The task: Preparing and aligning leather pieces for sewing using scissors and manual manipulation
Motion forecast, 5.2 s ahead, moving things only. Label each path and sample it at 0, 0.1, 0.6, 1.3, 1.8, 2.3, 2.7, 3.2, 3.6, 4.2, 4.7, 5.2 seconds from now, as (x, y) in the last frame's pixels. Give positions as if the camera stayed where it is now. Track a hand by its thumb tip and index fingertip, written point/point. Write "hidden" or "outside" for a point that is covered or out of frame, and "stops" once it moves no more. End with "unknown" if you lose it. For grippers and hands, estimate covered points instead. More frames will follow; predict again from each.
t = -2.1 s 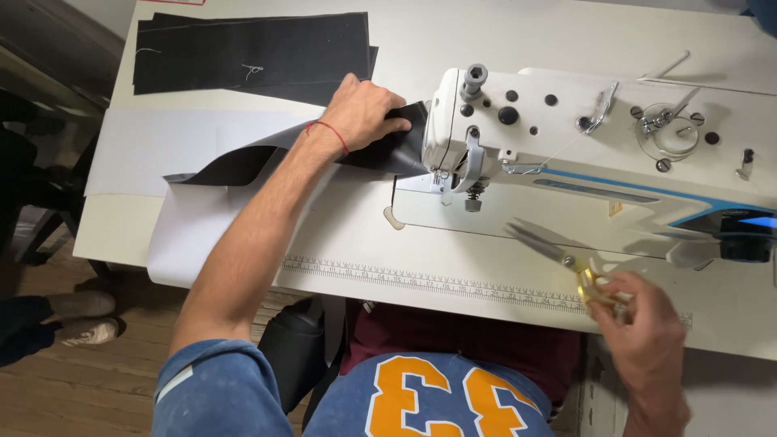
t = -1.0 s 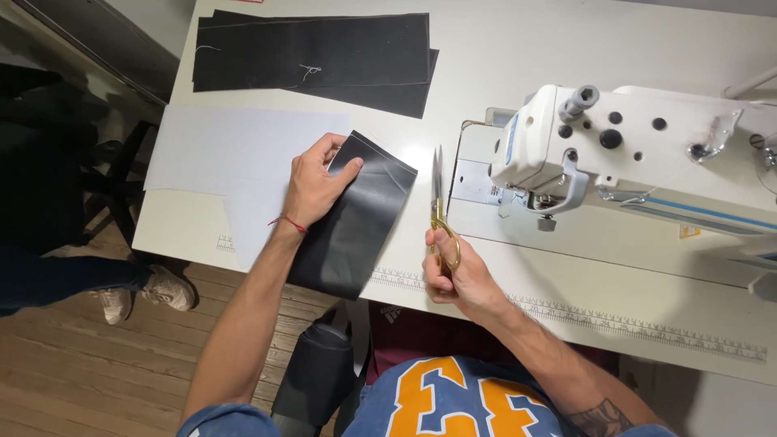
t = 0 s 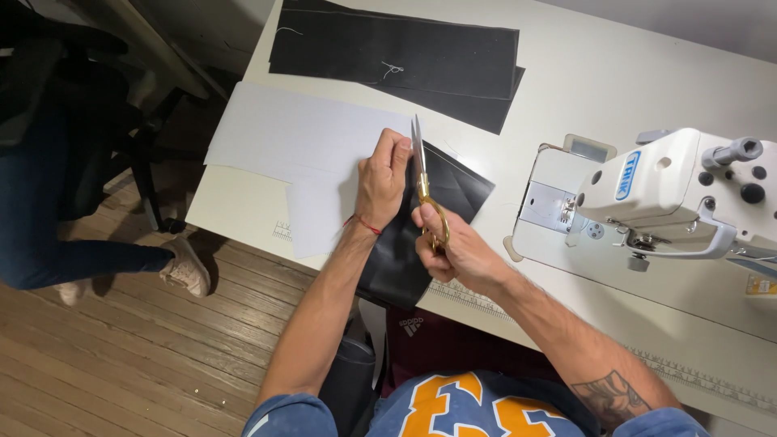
gold-handled scissors: (424, 189) (424, 187) (576, 296) (770, 331) stops
black leather strip with white ends: (407, 237) (407, 236) (417, 233) (417, 233) (455, 274) (459, 327) (433, 410) outside (445, 274) (463, 256) (447, 252) (445, 249)
left hand: (405, 139)/(406, 154) (403, 138)/(404, 153) (381, 140)/(395, 154) (348, 143)/(364, 161) (203, 207)/(176, 197) (421, 374)/(409, 372) outside outside (294, 200)/(294, 193) (595, 358)/(607, 322) (525, 290)/(566, 280) (570, 314)/(552, 285)
right hand: (427, 202)/(415, 225) (421, 206)/(422, 229) (580, 350)/(592, 312) (442, 352)/(434, 312) (430, 311)/(422, 309) outside/(439, 383) (462, 430)/(403, 369) outside/(444, 404) (685, 397)/(653, 375) (658, 343)/(623, 309) (701, 338)/(654, 300) (605, 385)/(615, 339)

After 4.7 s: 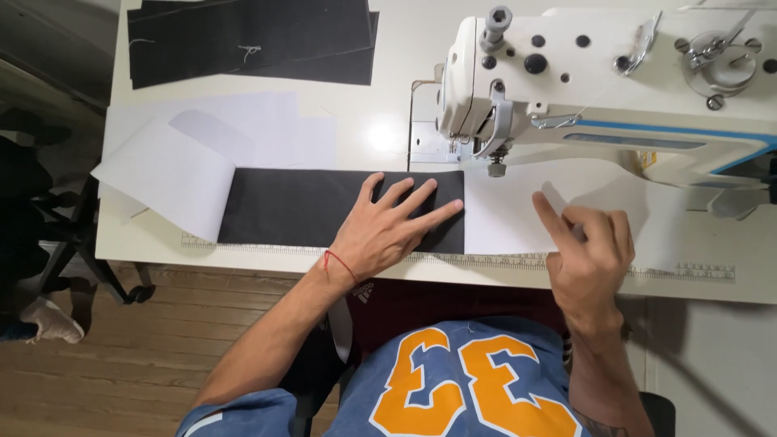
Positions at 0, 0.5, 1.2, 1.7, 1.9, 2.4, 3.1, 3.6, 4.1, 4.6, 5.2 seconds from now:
black leather strip with white ends: (346, 209) (346, 207) (342, 198) (343, 199) (343, 197) (344, 200) (342, 191) (339, 184) (336, 180) (333, 174) (334, 171)
left hand: (426, 224)/(457, 202) (473, 235)/(454, 212) (462, 233)/(474, 190) (471, 240)/(474, 192) (470, 241)/(474, 209) (467, 254)/(470, 243) (461, 210)/(458, 154) (463, 204)/(452, 140) (460, 211)/(451, 133) (459, 206)/(450, 130) (459, 204)/(453, 128)
right hand: (587, 220)/(538, 197) (498, 289)/(494, 242) (473, 229)/(474, 183) (463, 222)/(474, 179) (464, 223)/(474, 177) (467, 212)/(467, 175) (459, 209)/(465, 169) (457, 200)/(462, 158) (457, 196)/(467, 150) (457, 190)/(467, 149) (455, 187)/(465, 147)

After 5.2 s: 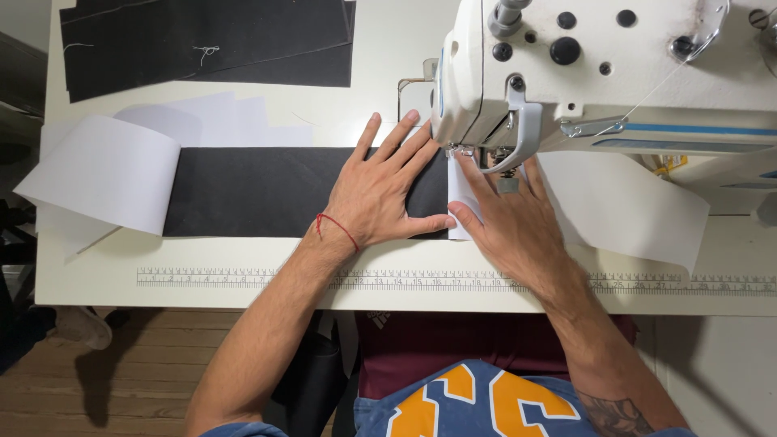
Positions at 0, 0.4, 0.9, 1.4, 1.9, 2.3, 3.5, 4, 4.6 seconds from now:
left hand: (456, 223)/(443, 135) (459, 224)/(448, 164) (456, 224)/(454, 174) (452, 222)/(451, 174) (438, 211)/(452, 189) (455, 213)/(453, 193) (455, 224)/(453, 186) stops
right hand: (450, 204)/(459, 157) (451, 205)/(461, 156) (449, 203)/(459, 157) (445, 203)/(454, 154) (456, 207)/(457, 158) (452, 260)/(446, 231) (714, 267)/(765, 213) (713, 281)/(725, 218) unknown

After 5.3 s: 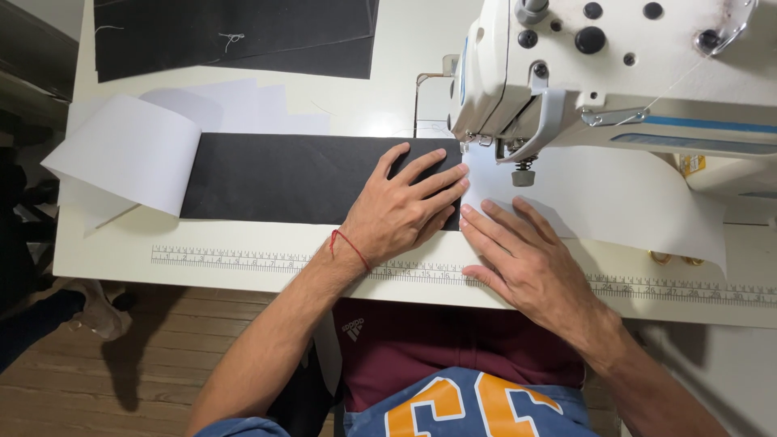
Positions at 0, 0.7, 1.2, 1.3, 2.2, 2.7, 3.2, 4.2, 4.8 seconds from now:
gold-handled scissors: (668, 257) (668, 257) (668, 257) (668, 257) (668, 257) (668, 257) (668, 257) (702, 213) (728, 255)
black leather strip with white ends: (325, 180) (323, 164) (321, 147) (321, 141) (320, 121) (320, 106) (319, 96) (315, 101) (310, 117)
left hand: (452, 205)/(466, 182) (451, 198)/(446, 174) (450, 182)/(444, 160) (449, 179)/(443, 156) (455, 164)/(462, 119) (454, 150)/(456, 113) (451, 137)/(460, 97) (445, 109)/(452, 92) (435, 71)/(431, 74)
right hand: (464, 268)/(462, 221) (463, 258)/(464, 209) (463, 247)/(463, 196) (462, 245)/(463, 192) (463, 226)/(467, 165) (483, 229)/(488, 168) (734, 241)/(772, 210) (667, 266)/(663, 242) (706, 291)/(717, 269)

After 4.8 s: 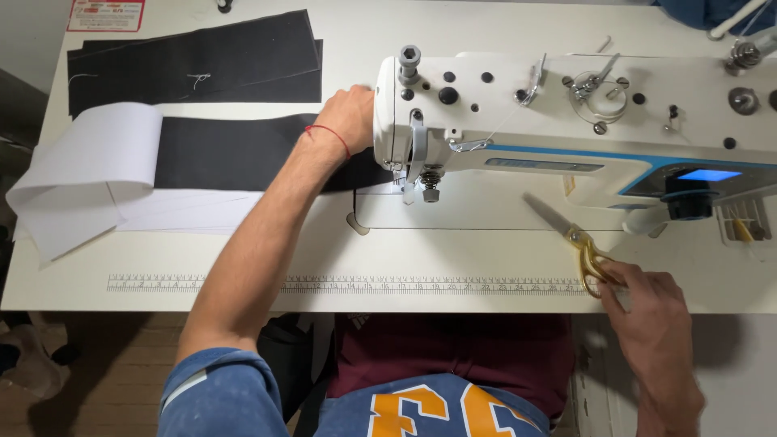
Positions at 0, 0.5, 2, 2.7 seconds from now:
gold-handled scissors: (579, 242) (526, 293) (326, 176) (316, 189)
black leather strip with white ends: (270, 154) (297, 166) (281, 164) (275, 166)
left hand: (375, 117)/(373, 119) (320, 117)/(298, 118) (286, 104)/(285, 105) (280, 119)/(283, 112)
right hand: (602, 287)/(607, 267) (538, 332)/(538, 289) (356, 185)/(328, 210) (352, 209)/(320, 231)

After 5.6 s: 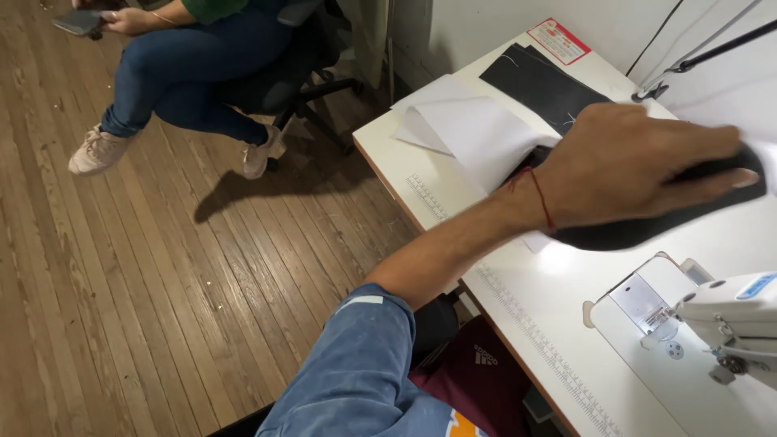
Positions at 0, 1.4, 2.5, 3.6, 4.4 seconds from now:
black leather strip with white ends: (619, 212) (556, 301) (574, 276) (552, 259) (551, 254)
left hand: (737, 176)/(711, 168) (481, 165)/(463, 167) (606, 218)/(604, 221) (607, 361)/(639, 324) (588, 350)/(622, 361)

